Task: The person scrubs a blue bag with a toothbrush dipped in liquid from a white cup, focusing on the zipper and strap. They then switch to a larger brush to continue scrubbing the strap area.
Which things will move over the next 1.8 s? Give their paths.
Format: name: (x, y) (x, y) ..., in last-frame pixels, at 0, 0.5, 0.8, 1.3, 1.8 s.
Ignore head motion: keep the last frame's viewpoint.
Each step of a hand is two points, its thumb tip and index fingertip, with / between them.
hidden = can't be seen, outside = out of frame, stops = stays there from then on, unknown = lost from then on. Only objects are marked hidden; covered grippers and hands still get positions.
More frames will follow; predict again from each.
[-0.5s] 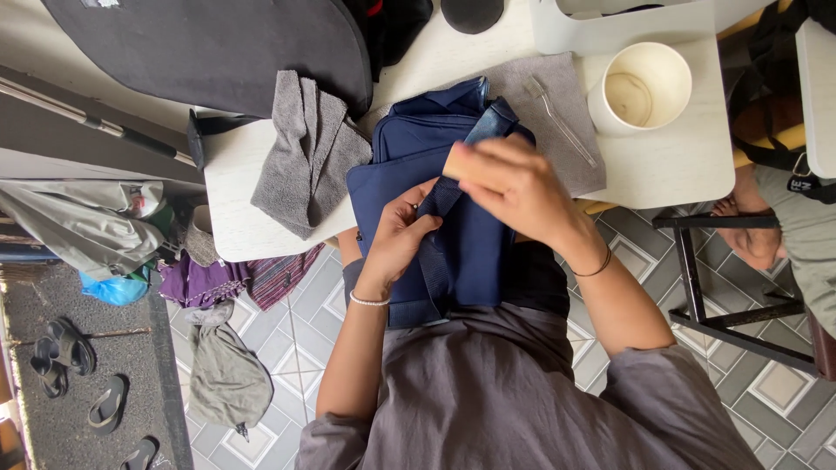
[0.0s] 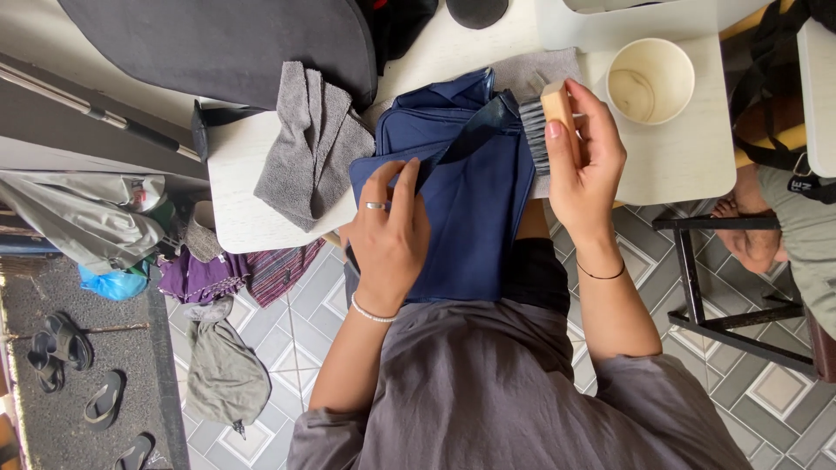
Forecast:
wooden scrub brush: (550, 128) (528, 154) (505, 175) (428, 184) (436, 181)
left hand: (400, 185)/(413, 163) (429, 239)/(412, 209) (366, 249)/(356, 230) (438, 246)/(432, 252) (402, 223)/(427, 202)
right hand: (555, 124)/(568, 88) (530, 150)/(539, 118) (507, 176)/(519, 140) (420, 196)/(409, 167) (427, 194)/(416, 169)

